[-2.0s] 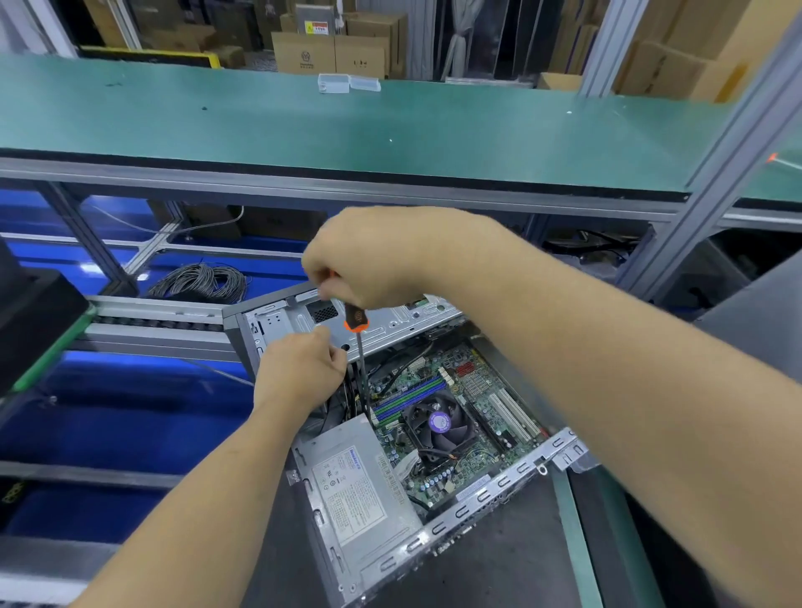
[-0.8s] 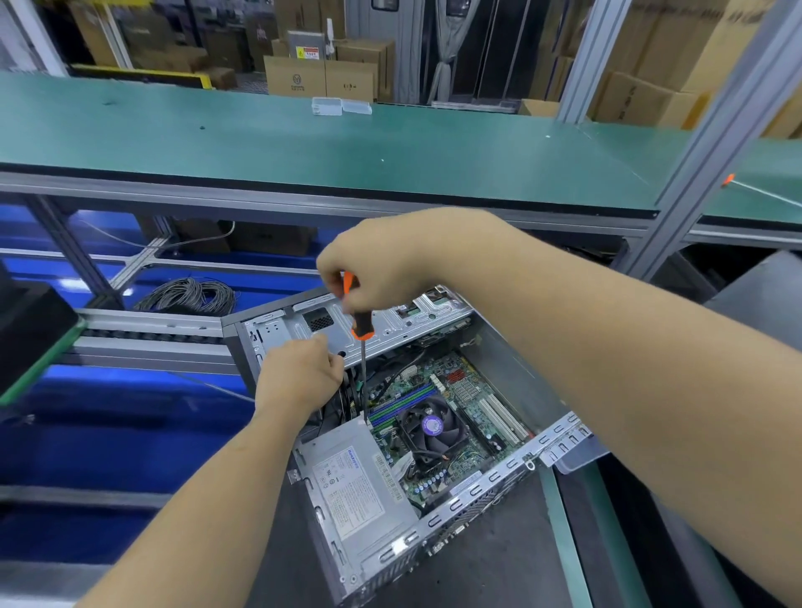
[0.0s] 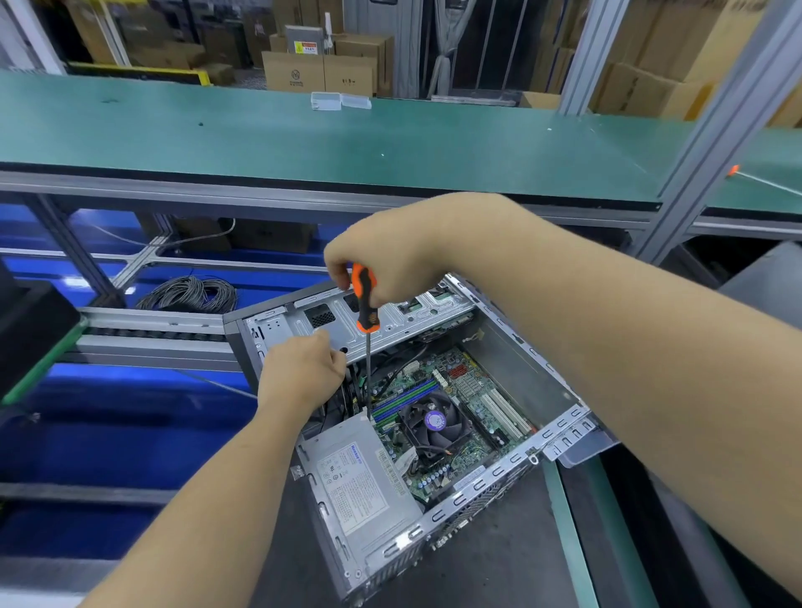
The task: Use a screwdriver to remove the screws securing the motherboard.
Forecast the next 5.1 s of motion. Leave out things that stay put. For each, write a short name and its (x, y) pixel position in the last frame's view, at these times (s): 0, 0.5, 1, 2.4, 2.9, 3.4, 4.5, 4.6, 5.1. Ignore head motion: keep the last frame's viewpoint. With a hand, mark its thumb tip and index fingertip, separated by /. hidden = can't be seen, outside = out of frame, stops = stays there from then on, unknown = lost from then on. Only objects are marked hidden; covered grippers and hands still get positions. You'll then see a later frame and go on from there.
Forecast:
orange and black long screwdriver: (368, 330) (363, 333) (368, 329) (365, 328) (372, 326) (355, 322) (393, 284) (415, 278) (498, 270)
left hand: (328, 350)/(317, 361) (328, 350)/(316, 362) (328, 350)/(316, 362) (329, 350)/(318, 360) (327, 350)/(317, 361) (327, 353)/(316, 361) (332, 348)/(325, 351) (341, 351)/(333, 361) (406, 413)/(412, 399)
right hand: (360, 300)/(358, 286) (349, 302)/(349, 292) (351, 310)/(361, 289) (334, 288)/(361, 285) (334, 289)/(371, 282) (324, 302)/(335, 277) (385, 244)/(378, 238) (411, 233)/(401, 226) (507, 221)/(498, 214)

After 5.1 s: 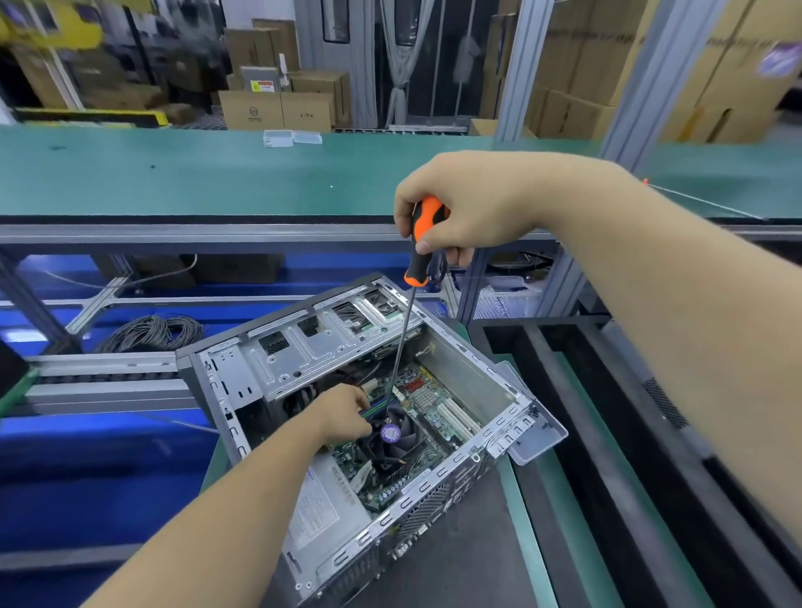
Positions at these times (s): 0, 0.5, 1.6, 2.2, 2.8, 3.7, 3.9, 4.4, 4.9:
orange and black long screwdriver: (414, 286) (429, 271) (473, 352) (500, 374) (481, 360) (490, 359) (492, 393) (482, 366) (494, 394)
open desktop computer case: (361, 429) (361, 429) (356, 428) (359, 427) (345, 429) (375, 426) (376, 427) (379, 435) (369, 439)
left hand: (362, 427)/(368, 414) (387, 403)/(370, 414) (289, 337)/(303, 334) (264, 322)/(243, 332) (254, 351)/(217, 369) (272, 364)/(241, 398) (271, 350)/(240, 379) (250, 384)/(229, 413) (299, 346)/(283, 370)
right hand: (417, 244)/(407, 238) (435, 224)/(429, 219) (474, 365)/(488, 357) (514, 390)/(517, 395) (472, 361)/(493, 376) (486, 366)/(504, 381) (487, 400)/(507, 414) (477, 369)/(496, 375) (494, 413)/(510, 409)

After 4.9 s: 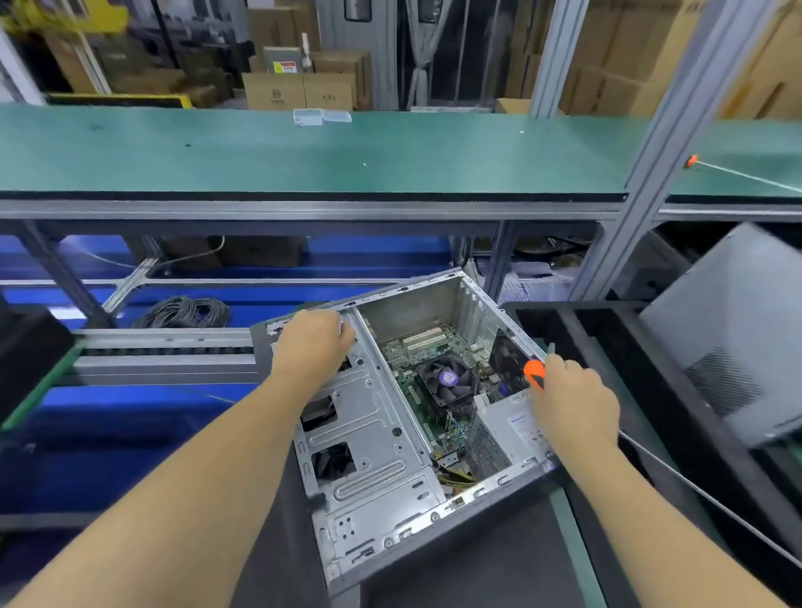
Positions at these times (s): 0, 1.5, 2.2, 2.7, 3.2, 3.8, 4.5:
orange and black long screwdriver: (536, 374) (535, 340) (537, 348) (578, 327) (651, 342) (618, 345) (534, 352)
open desktop computer case: (411, 414) (409, 438) (419, 427) (423, 410) (423, 410) (423, 410) (432, 412)
left hand: (340, 321)/(325, 344) (397, 360)/(362, 390) (392, 366)/(373, 395) (533, 330)/(525, 360) (593, 317)/(597, 347) (587, 319)/(582, 337) (430, 379)/(407, 404)
right hand: (536, 393)/(554, 389) (535, 346)/(545, 340) (538, 358)/(535, 350) (562, 330)/(581, 348) (635, 349)/(656, 362) (603, 354)/(621, 364) (534, 352)/(550, 356)

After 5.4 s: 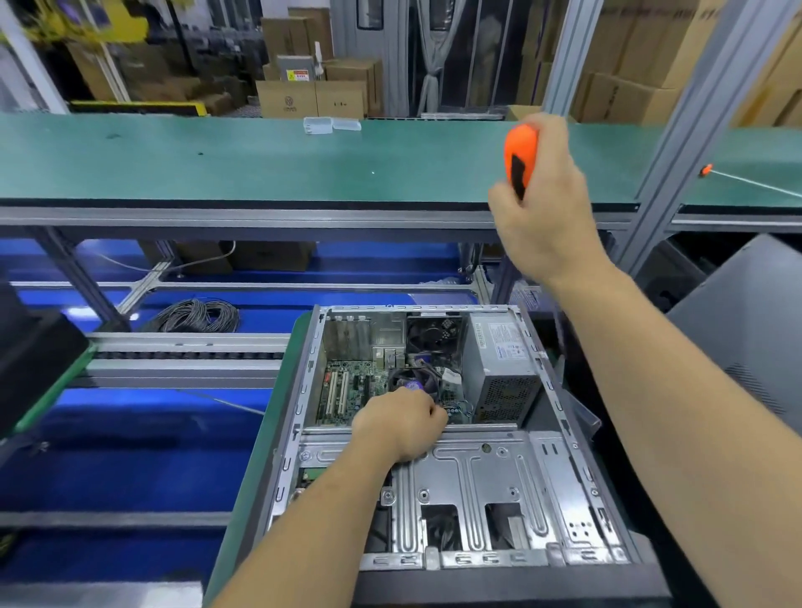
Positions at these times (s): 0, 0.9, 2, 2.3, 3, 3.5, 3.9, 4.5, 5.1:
orange and black long screwdriver: (521, 176) (484, 231) (486, 247) (481, 246) (485, 265) (484, 266) (483, 265) (475, 268) (457, 277)
left hand: (436, 407)/(414, 429) (425, 387)/(418, 373) (438, 410)/(412, 362) (437, 411)/(410, 361) (459, 421)/(443, 397) (458, 421)/(440, 393) (458, 422)/(440, 394) (450, 387)/(453, 379) (439, 388)/(425, 402)
right hand: (499, 182)/(510, 148) (469, 202)/(495, 165) (475, 223)/(498, 191) (463, 242)/(480, 210) (472, 246)/(491, 219) (471, 245)/(489, 218) (472, 245)/(492, 217) (460, 234)/(482, 229) (426, 240)/(458, 242)

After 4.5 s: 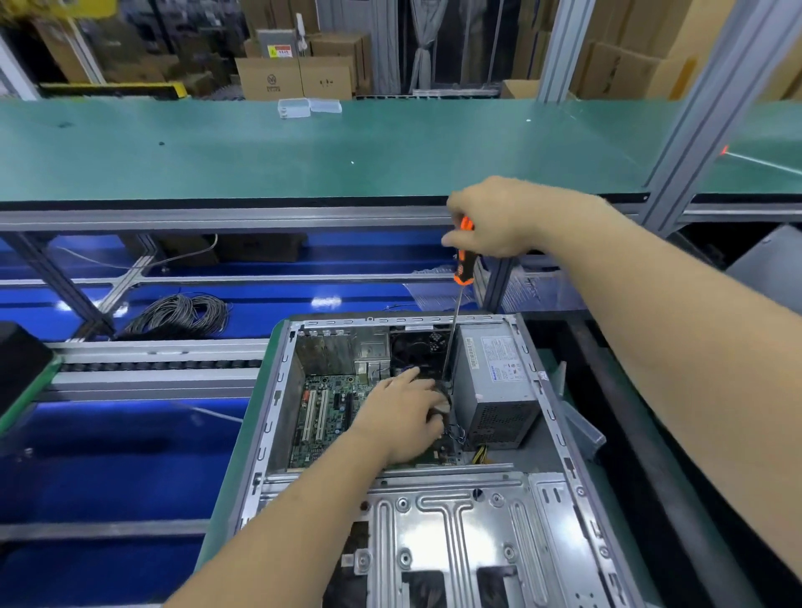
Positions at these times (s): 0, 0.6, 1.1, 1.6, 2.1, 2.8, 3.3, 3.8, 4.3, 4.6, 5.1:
orange and black long screwdriver: (464, 281) (442, 293) (444, 293) (454, 291) (458, 294) (451, 295) (455, 293) (469, 296) (460, 291) (458, 293) (447, 286)
left hand: (438, 412)/(443, 399) (425, 418)/(409, 432) (426, 420)/(411, 434) (427, 421)/(408, 436) (425, 421)/(404, 436) (423, 420)/(404, 438) (424, 421)/(403, 438) (424, 421)/(405, 439) (424, 422)/(414, 424) (425, 421)/(423, 392) (439, 439)/(435, 389)
right hand: (445, 241)/(470, 236) (404, 251)/(443, 252) (425, 270)/(441, 256) (433, 254)/(460, 251) (424, 260)/(474, 256) (434, 260)/(452, 257) (434, 255)/(456, 255) (442, 247)/(483, 251) (433, 257)/(474, 249) (428, 251)/(468, 249) (440, 258)/(435, 240)

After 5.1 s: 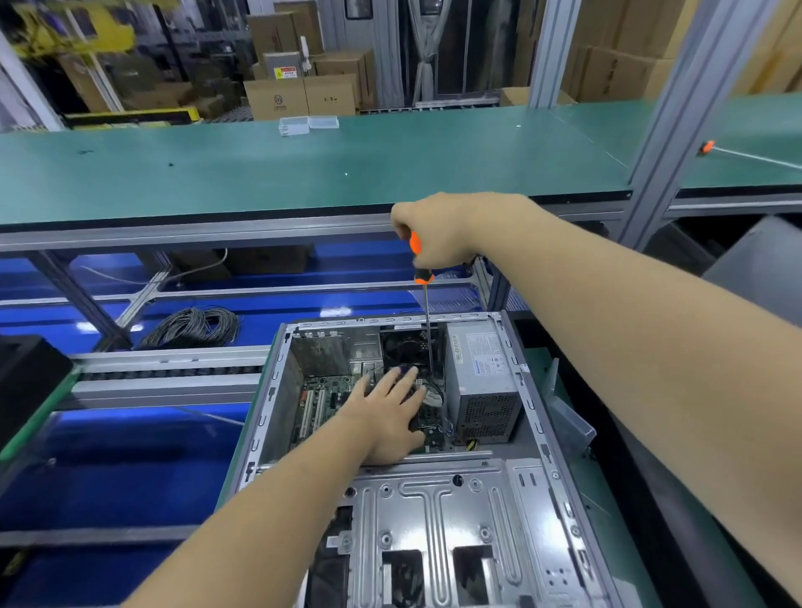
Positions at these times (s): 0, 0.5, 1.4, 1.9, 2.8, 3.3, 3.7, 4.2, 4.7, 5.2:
orange and black long screwdriver: (425, 283) (432, 286) (436, 288) (430, 288) (440, 274) (441, 223) (426, 204) (427, 197) (378, 265) (370, 276)
left hand: (427, 431)/(424, 384) (442, 445)/(423, 418) (409, 409)/(392, 435) (414, 410)/(398, 430) (411, 413)/(399, 426) (417, 403)/(396, 373) (417, 394)/(403, 376) (379, 389)/(387, 397) (333, 397)/(335, 412) (330, 399)/(330, 416)
right hand: (416, 257)/(412, 241) (413, 254)/(417, 250) (405, 247)/(435, 244) (421, 254)/(403, 245) (421, 232)/(426, 228) (415, 136)/(431, 130) (396, 103)/(418, 98) (395, 95)/(417, 85) (352, 213)/(367, 205) (344, 233)/(357, 227)

